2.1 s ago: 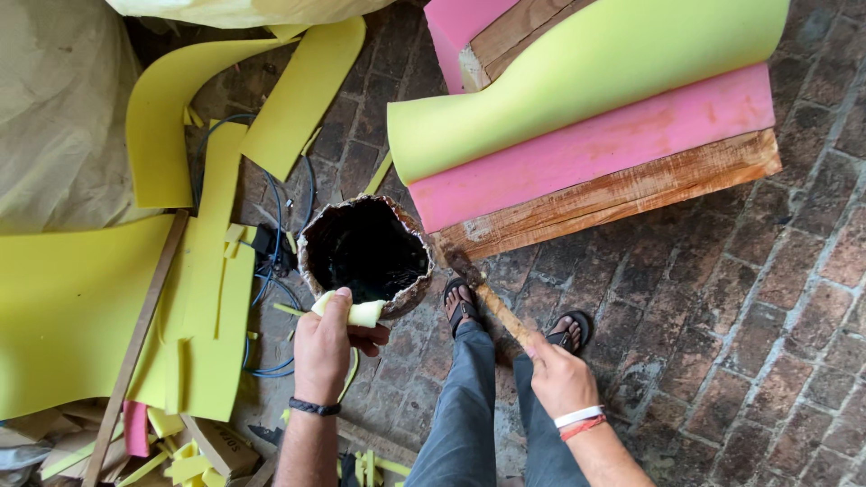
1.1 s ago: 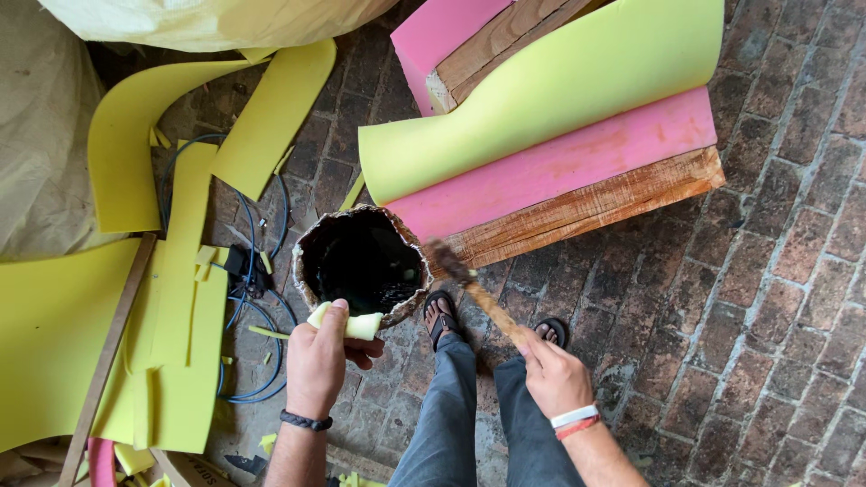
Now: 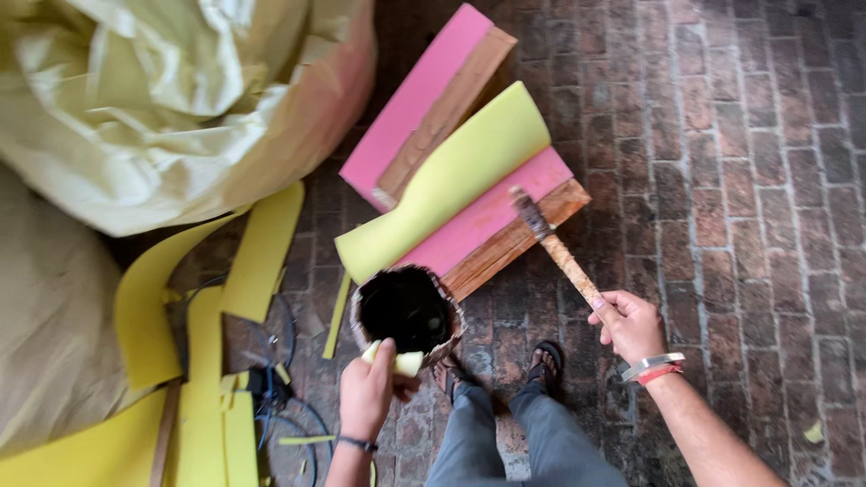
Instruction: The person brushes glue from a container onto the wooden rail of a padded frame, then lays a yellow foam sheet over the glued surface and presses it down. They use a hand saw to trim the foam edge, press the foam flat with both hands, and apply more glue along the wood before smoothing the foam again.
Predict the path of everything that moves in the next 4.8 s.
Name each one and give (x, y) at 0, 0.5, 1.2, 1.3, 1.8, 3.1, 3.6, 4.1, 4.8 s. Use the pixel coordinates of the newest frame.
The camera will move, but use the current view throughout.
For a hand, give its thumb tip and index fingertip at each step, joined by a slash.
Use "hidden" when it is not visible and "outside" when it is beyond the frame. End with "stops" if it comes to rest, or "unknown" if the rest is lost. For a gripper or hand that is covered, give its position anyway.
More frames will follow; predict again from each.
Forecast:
glue container: (405, 315) (414, 346) outside outside outside outside outside hidden hidden
wooden-handled glue brush: (560, 254) (495, 396) outside outside outside outside hidden hidden hidden
left hand: (386, 339)/(409, 371) (400, 380)/(431, 406) outside outside outside (647, 463)/(637, 463) (513, 454)/(544, 452) (381, 440)/(416, 425) (402, 360)/(425, 353)
right hand: (597, 298)/(591, 300) (496, 359)/(487, 355) outside outside outside (682, 305)/(605, 286) (633, 217)/(578, 188) (623, 250)/(579, 200) (446, 190)/(447, 167)

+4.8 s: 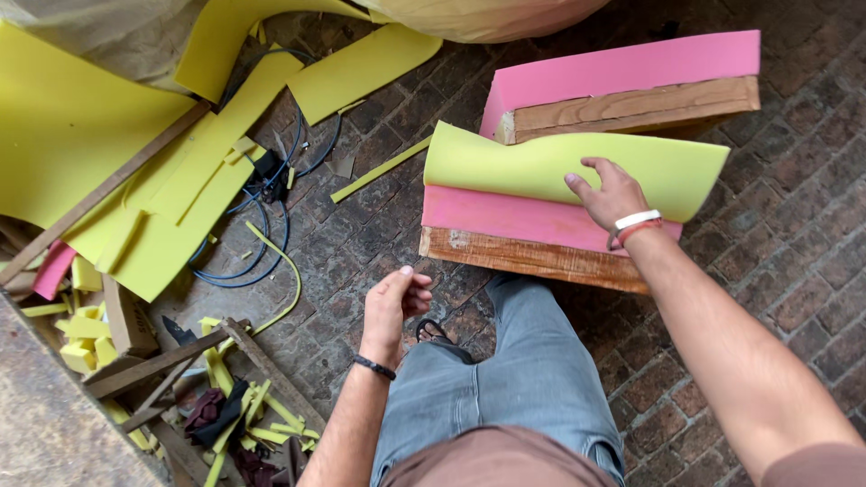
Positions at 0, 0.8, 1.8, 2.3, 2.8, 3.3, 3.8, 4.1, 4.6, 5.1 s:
large yellow foam sheet: (568, 168) (544, 172) (555, 225) (560, 230) (561, 229) (567, 236) (576, 249) (567, 256) (558, 259) (568, 254)
left hand: (404, 269)/(425, 282) (413, 276)/(432, 283) (439, 263)/(443, 275) (434, 263)/(422, 267) (428, 259)/(443, 235) (421, 266)/(436, 238) (416, 271)/(429, 246) (403, 278)/(423, 260) (387, 249)/(404, 246) (584, 219)/(591, 213)
right hand: (566, 177)/(585, 159) (561, 179)/(570, 166) (554, 260)/(525, 254) (539, 267)/(516, 259) (537, 270)/(509, 260) (528, 276)/(502, 261) (519, 288)/(496, 271) (507, 298)/(486, 282) (493, 297)/(477, 278) (599, 284)/(643, 304)

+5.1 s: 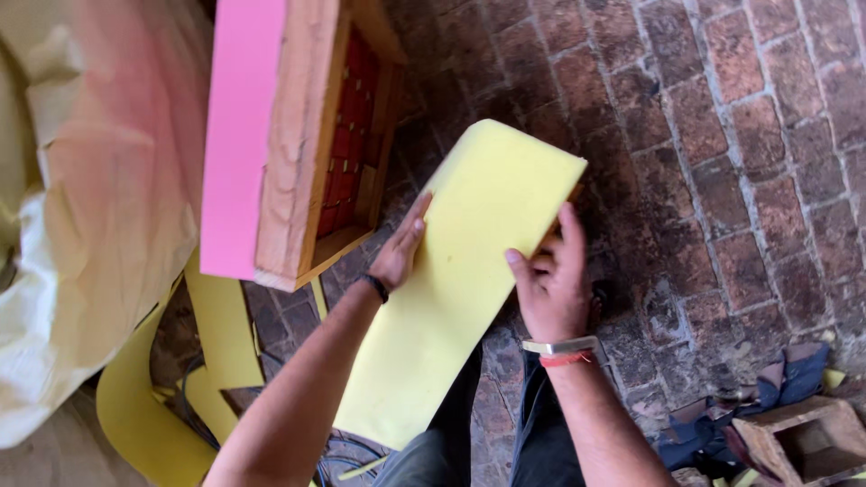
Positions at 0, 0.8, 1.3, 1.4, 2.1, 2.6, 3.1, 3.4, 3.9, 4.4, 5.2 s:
large yellow foam sheet: (457, 271) (467, 271) (460, 270) (461, 275) (465, 269) (459, 267) (452, 262) (443, 269) (441, 270) (436, 280) (412, 273)
left hand: (425, 217)/(428, 188) (549, 218)/(563, 172) (432, 232)/(421, 182) (435, 243)/(420, 194) (497, 286)/(506, 242) (428, 326)/(417, 283) (472, 384)/(482, 346) (480, 386)/(492, 347) (442, 311)/(393, 288) (454, 302)/(401, 285) (421, 275)/(376, 252)
right hand: (510, 256)/(564, 208) (511, 271)/(549, 250) (464, 322)/(472, 300) (467, 324)/(474, 303) (448, 372)/(477, 348) (448, 362)/(471, 343) (433, 316)/(447, 267) (452, 275)/(462, 221) (449, 275)/(458, 220) (486, 152)/(501, 88) (420, 243)/(394, 198)

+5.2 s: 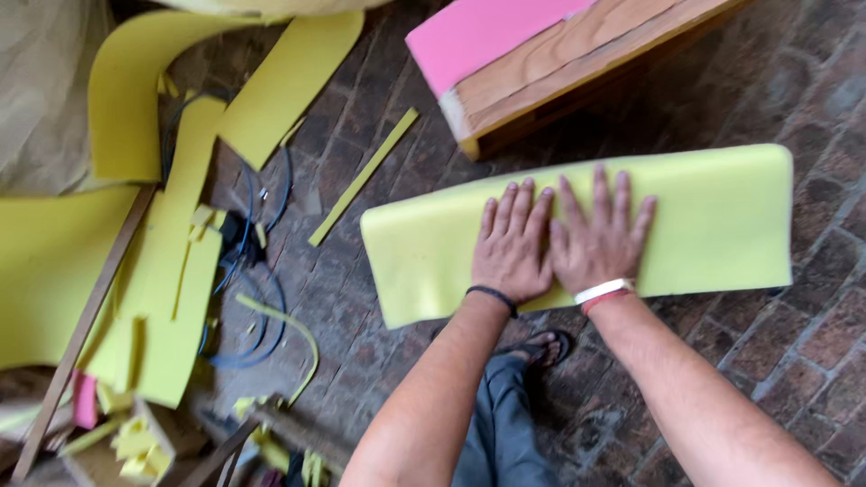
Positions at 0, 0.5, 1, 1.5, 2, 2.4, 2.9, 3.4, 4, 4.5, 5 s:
left hand: (552, 242)/(541, 187) (454, 327)/(443, 272) (416, 310)/(438, 282) (418, 313)/(435, 290) (461, 245)/(424, 210) (457, 252)/(420, 213) (431, 279)/(382, 257) (447, 286)/(407, 249) (456, 262)/(420, 220) (502, 257)/(440, 219) (591, 236)/(532, 192)
right hand: (569, 217)/(598, 164) (563, 226)/(583, 176) (572, 207)/(588, 155) (568, 200)/(584, 148) (562, 210)/(581, 159) (483, 262)/(481, 210) (481, 272)/(469, 222) (478, 271)/(469, 222) (488, 272)/(486, 223) (623, 257)/(664, 195) (614, 249)/(653, 184)

